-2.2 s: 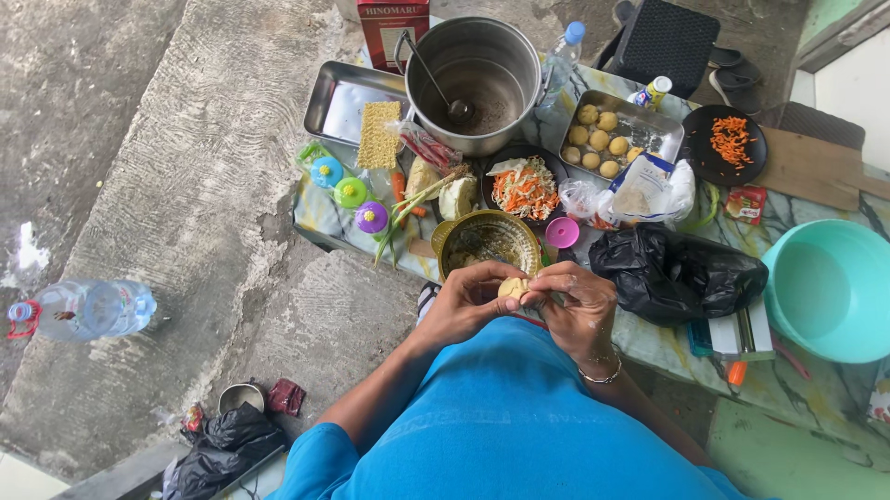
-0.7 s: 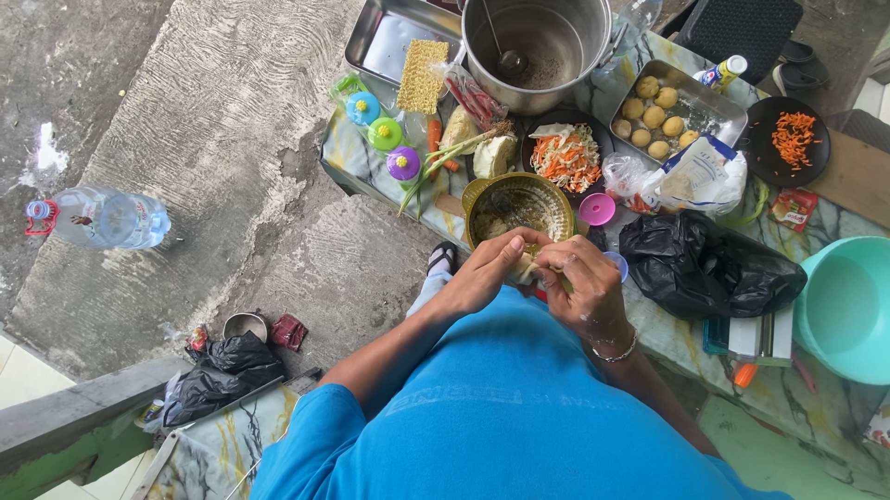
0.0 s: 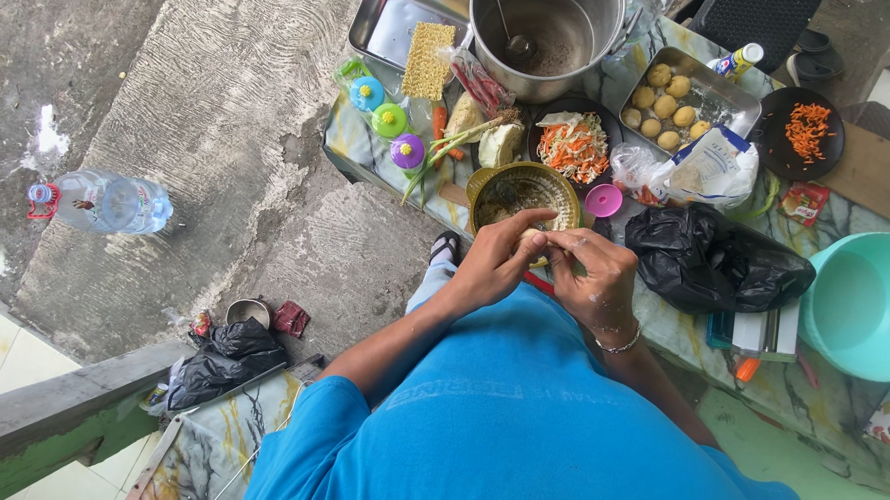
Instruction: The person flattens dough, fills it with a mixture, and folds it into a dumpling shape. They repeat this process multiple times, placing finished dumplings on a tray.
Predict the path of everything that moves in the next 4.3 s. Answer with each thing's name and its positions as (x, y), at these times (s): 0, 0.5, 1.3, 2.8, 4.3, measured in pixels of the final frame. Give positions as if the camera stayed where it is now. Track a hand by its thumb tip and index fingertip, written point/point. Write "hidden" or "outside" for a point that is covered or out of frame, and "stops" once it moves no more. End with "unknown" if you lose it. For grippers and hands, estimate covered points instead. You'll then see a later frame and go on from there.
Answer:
pale yellow dough ball: (540, 254) (541, 255) (589, 205) (604, 232) (595, 241)
left hand: (544, 235)/(555, 213) (539, 230)/(557, 206) (600, 219)/(619, 158) (596, 262)/(616, 223) (578, 229)/(597, 223)
right hand: (546, 240)/(548, 230) (541, 237)/(546, 227) (584, 209)/(604, 195) (641, 224)/(658, 216) (653, 250)/(639, 247)

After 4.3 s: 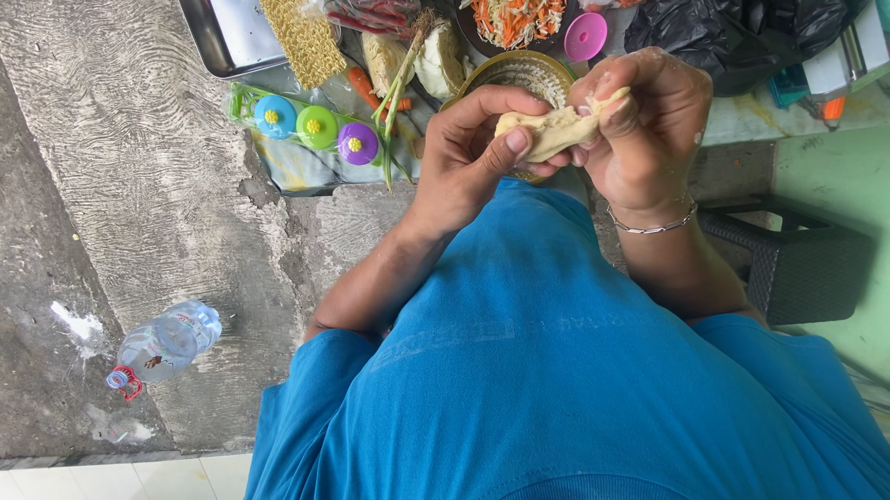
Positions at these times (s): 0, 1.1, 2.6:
pale yellow dough ball: (545, 133) (461, 121) (474, 138)
left hand: (519, 133)/(539, 106) (468, 123)/(474, 81) (487, 137)/(486, 118)
right hand: (612, 106)/(601, 105) (602, 101)/(612, 78) (541, 136)/(539, 118)

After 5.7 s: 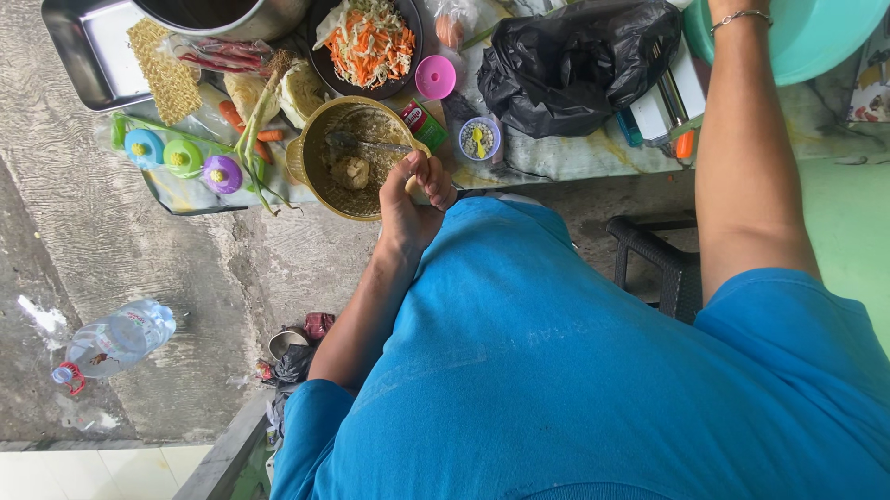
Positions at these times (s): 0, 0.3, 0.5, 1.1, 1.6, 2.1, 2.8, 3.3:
pale yellow dough ball: (419, 185) (407, 180) (392, 164) (376, 182) (367, 189) hidden hidden (382, 212)
left hand: (410, 157)/(416, 183) (391, 148)/(410, 163) (365, 127)/(404, 122) (339, 147)/(391, 108) (347, 139)/(402, 120) (298, 184)/(275, 137) (320, 242)/(318, 156) (320, 180)/(389, 128)

